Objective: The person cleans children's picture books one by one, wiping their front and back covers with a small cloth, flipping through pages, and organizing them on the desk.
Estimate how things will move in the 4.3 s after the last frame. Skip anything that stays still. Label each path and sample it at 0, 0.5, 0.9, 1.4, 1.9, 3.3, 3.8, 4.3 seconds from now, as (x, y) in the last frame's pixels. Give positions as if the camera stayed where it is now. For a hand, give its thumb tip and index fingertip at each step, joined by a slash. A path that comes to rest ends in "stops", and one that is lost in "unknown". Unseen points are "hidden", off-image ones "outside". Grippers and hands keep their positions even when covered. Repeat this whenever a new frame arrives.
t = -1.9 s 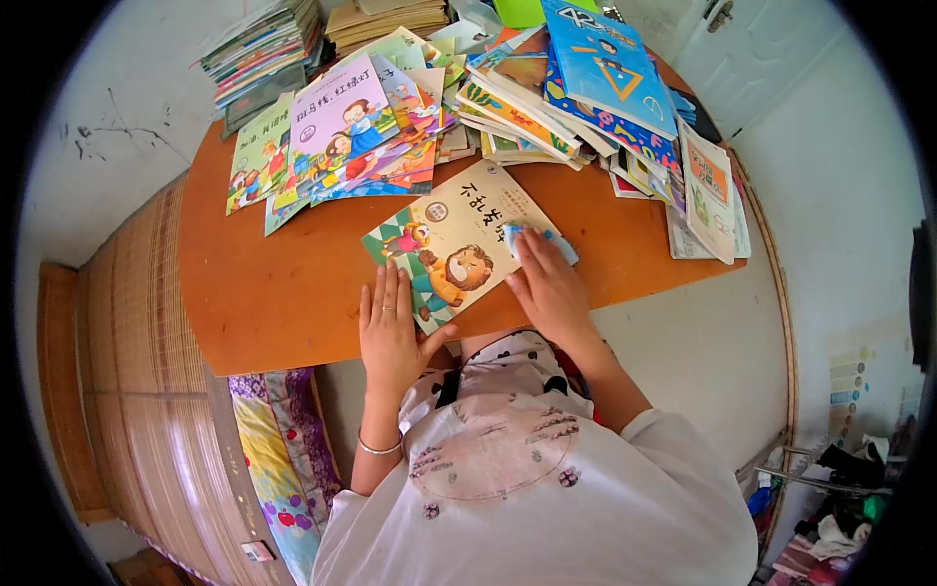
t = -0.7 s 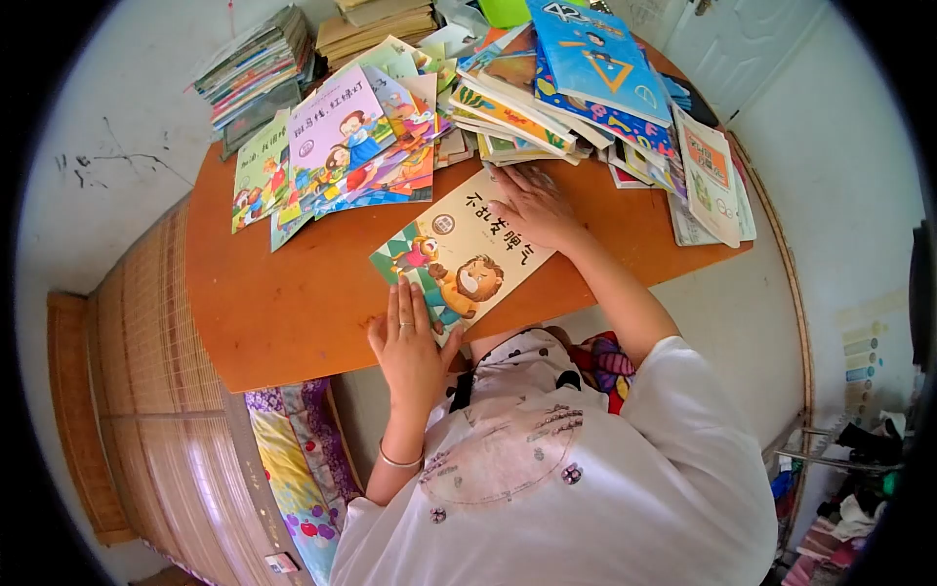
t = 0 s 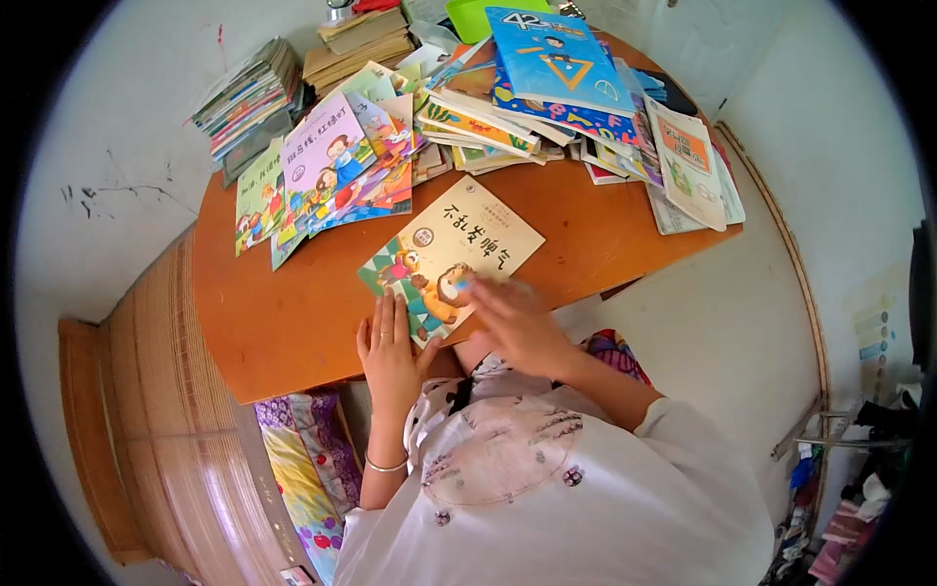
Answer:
cream picture book with lion cover: (451, 258) (460, 250) (442, 262) (444, 260) (426, 269) (433, 260) stops
small blue cloth: (468, 284) (372, 260) (448, 181) (541, 262) (485, 210) (544, 216) (487, 233) (409, 238)
left hand: (436, 335)/(397, 299) (486, 326)/(471, 290) (487, 326)/(472, 280) (487, 326)/(469, 281) (433, 354)/(389, 307) (441, 341)/(389, 306) stops
right hand: (478, 336)/(476, 292) (382, 287)/(357, 274) (460, 220)/(450, 184) (532, 317)/(526, 272) (478, 256)/(490, 207) (561, 241)/(550, 214) (468, 284)/(469, 234) (398, 289)/(393, 237)

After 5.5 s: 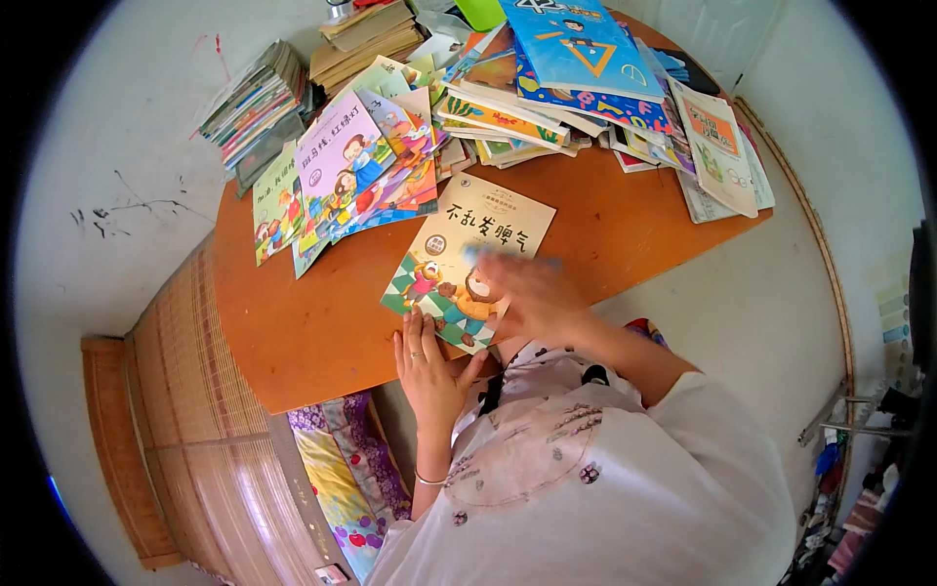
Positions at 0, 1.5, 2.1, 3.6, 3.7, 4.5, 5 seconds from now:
cream picture book with lion cover: (468, 261) (491, 295) (482, 287) (480, 272) (474, 276) stops
small blue cloth: (495, 256) (590, 252) (622, 236) (442, 255) (475, 223) (441, 322) (507, 293)
left hand: (483, 347)/(427, 318) (421, 368)/(420, 350) (406, 322)/(364, 301) (473, 356)/(427, 302) (469, 356)/(423, 300) (459, 351)/(410, 297) (467, 359)/(418, 302)
right hand: (488, 322)/(489, 259) (610, 271)/(597, 252) (629, 238)/(631, 208) (434, 326)/(417, 267) (460, 288)/(457, 232) (456, 388)/(423, 345) (524, 341)/(501, 322)

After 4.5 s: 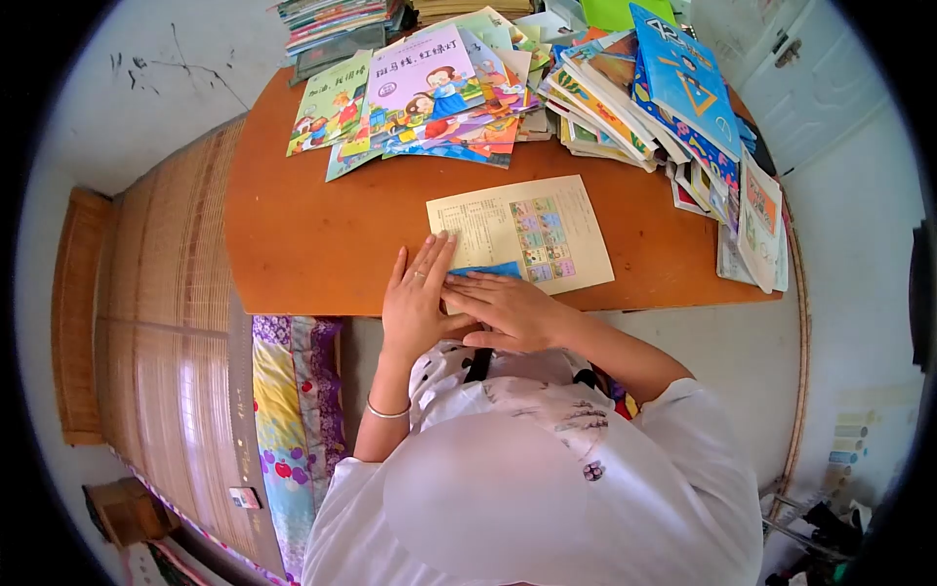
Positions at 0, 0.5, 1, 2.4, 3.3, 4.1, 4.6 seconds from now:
cream picture book with lion cover: (518, 237) (518, 235) (524, 231) (523, 232) (521, 236) (434, 293) (437, 266)
small blue cloth: (485, 271) (553, 267) (489, 275) (489, 290) (549, 256) (675, 241) (675, 241)
left hand: (474, 309)/(449, 238) (481, 319)/(454, 245) (479, 314)/(443, 234) (469, 304)/(454, 248) (468, 316)/(456, 253) (384, 355)/(371, 333) (404, 333)/(404, 314)
right hand: (465, 343)/(444, 289) (543, 320)/(529, 294) (461, 330)/(460, 290) (455, 357)/(454, 300) (557, 285)/(548, 273) (569, 236)/(573, 206) (417, 147)/(418, 115)

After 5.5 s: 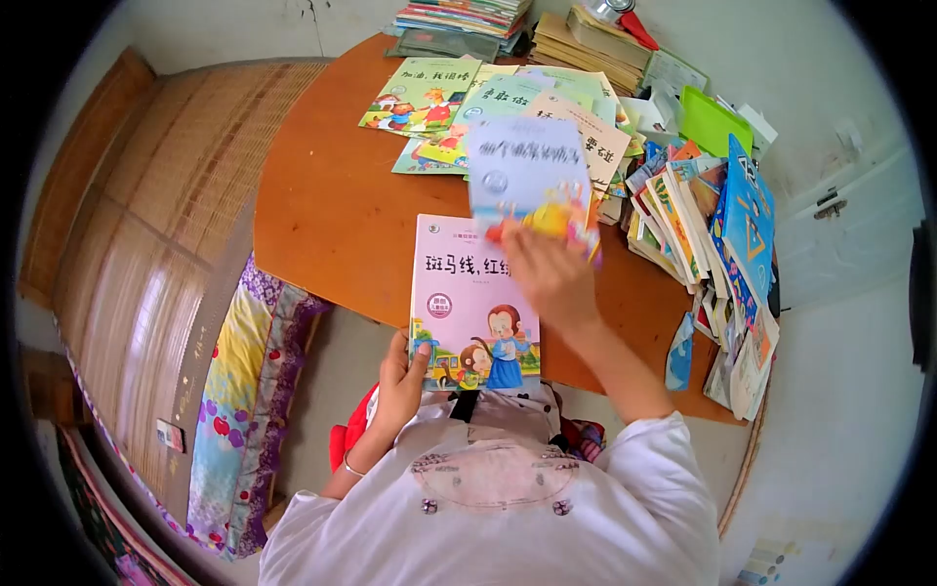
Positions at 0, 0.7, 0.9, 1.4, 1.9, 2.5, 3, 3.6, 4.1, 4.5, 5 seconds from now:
pale blue picture book with snails cover: (531, 188) (467, 306) (432, 292) hidden hidden hidden hidden hidden hidden hidden hidden
peach picture book with deer cover: (593, 152) (524, 191) (483, 294) (464, 304) (458, 295) hidden hidden hidden hidden hidden hidden
teal picture book with pigs cover: (495, 111) (495, 111) (495, 111) (495, 111) (503, 143) (484, 268) hidden hidden hidden hidden hidden
green picture book with giraffe cover: (420, 97) (420, 97) (420, 97) (420, 97) (420, 97) (409, 97) (479, 276) (474, 298) (478, 301) (468, 300) hidden
pale yellow picture book with animals cover: hidden hidden hidden hidden (497, 84) (497, 84) (497, 84) (468, 99) (400, 197) (413, 272) (509, 314)
left hand: (426, 343)/(427, 328) (421, 347)/(426, 332) (401, 345)/(419, 327) (419, 336)/(406, 322) (387, 303)/(375, 304) (383, 136)/(388, 120) (409, 348)/(438, 323) (417, 140)/(438, 115) (339, 284)/(343, 228) (303, 333)/(312, 302) (467, 197)/(478, 159)
right hand: (517, 259)/(513, 228) (533, 276)/(527, 244) (498, 377)/(482, 356) (497, 354)/(490, 325) (509, 210)/(504, 188) (471, 381)/(473, 351) (552, 318)/(543, 279) (502, 323)/(532, 283) stops

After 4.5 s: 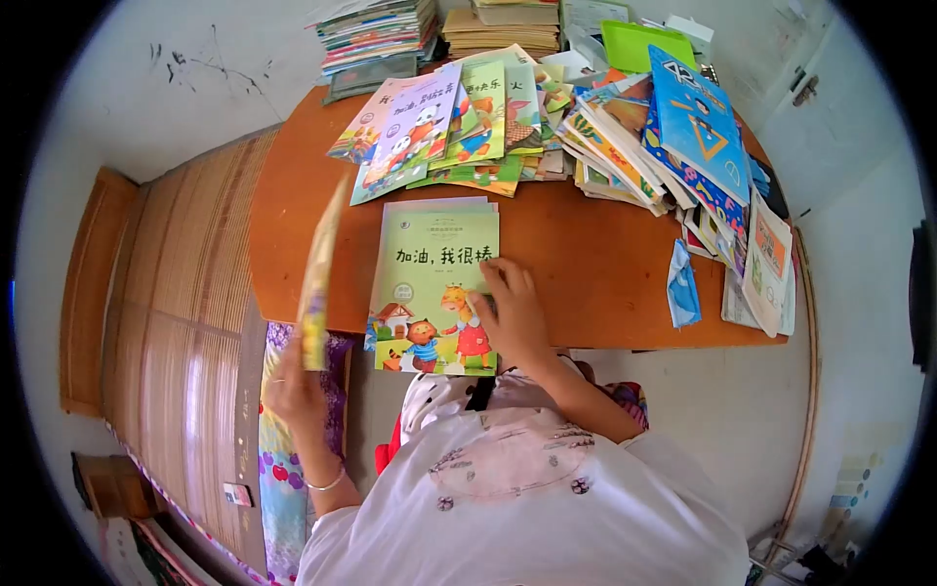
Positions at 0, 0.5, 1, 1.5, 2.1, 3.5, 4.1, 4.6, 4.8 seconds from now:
pale yellow picture book with animals cover: (321, 275) (425, 288) (418, 283) hidden hidden hidden hidden hidden hidden
lilac picture book with pandas cover: (410, 133) (410, 126) (378, 169) (417, 265) (421, 282) hidden hidden hidden hidden
pink picture book with cats cover: (366, 122) (366, 122) (366, 122) (366, 122) (371, 118) (404, 320) (400, 290) (396, 268) (447, 263)
pale teal picture book with dog cover: (377, 180) (377, 180) (377, 180) (377, 180) (410, 143) hidden hidden hidden hidden
left hand: (300, 359)/(296, 330) (406, 203)/(402, 167) (399, 245)/(399, 216) (421, 345)/(425, 318) (389, 180)/(371, 144) (405, 375)/(401, 357) (417, 318)/(391, 281) (420, 272)/(383, 226) (432, 275)/(405, 247)
right hand: (473, 298)/(487, 265) (476, 301)/(487, 263) (481, 288)/(491, 255) (480, 296)/(491, 254) (476, 309)/(478, 287) (470, 313)/(490, 273) (506, 287)/(529, 235) (519, 262)/(541, 216) (513, 278)/(535, 242)

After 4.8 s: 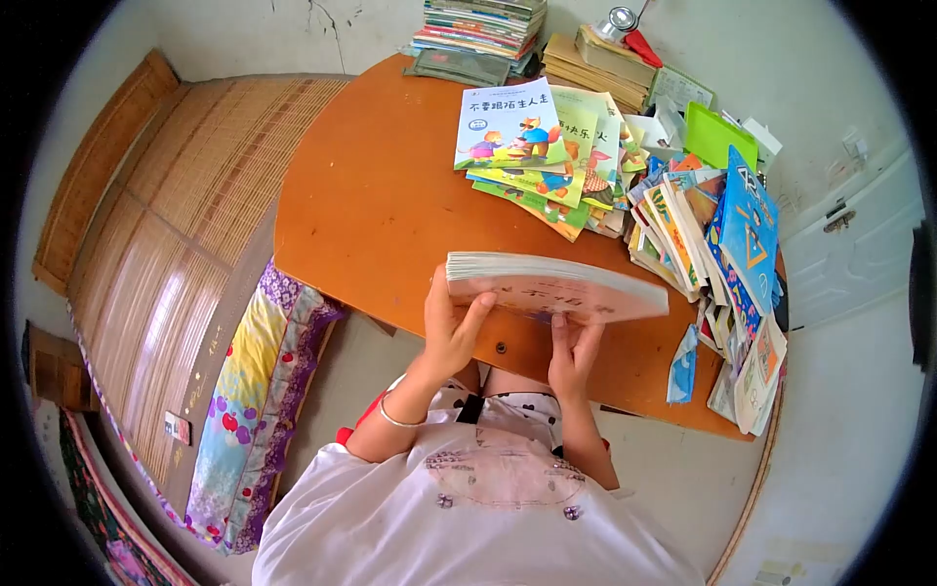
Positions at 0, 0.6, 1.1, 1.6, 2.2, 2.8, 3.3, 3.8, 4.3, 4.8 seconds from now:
pink picture book with cats cover: (553, 297) (545, 301) (519, 318) (434, 312) (513, 305) stops
blue picture book with fox cover: (508, 125) (508, 125) (508, 125) (508, 125) (498, 140) (424, 243) (433, 288) (354, 254) (350, 249) (372, 254)
green picture book with bear and goat cover: (568, 154) (568, 154) (568, 154) (568, 154) (568, 154) (534, 144) (471, 191) (441, 278) (436, 278) (402, 245)
pale green picture book with pigs cover: (603, 158) (603, 158) (603, 158) (603, 158) (603, 158) (603, 158) (603, 158) (565, 151) (530, 168) (464, 283)
left hand: (490, 291)/(471, 254) (489, 271)/(475, 203) (451, 325)/(447, 313) (400, 376)/(404, 365) (394, 324)/(379, 310) (383, 255)/(399, 241) (363, 268)/(392, 246) (394, 314)/(398, 270) (386, 301)/(395, 266) (409, 303)/(404, 274)
right hand: (554, 317)/(582, 289) (565, 326)/(593, 293) (547, 337)/(555, 326) (497, 361)/(497, 356) (503, 193)/(507, 176) (503, 203)/(515, 162) (503, 272)/(502, 248) (549, 194)/(560, 172) (546, 243)/(542, 222) (442, 354)/(427, 333)

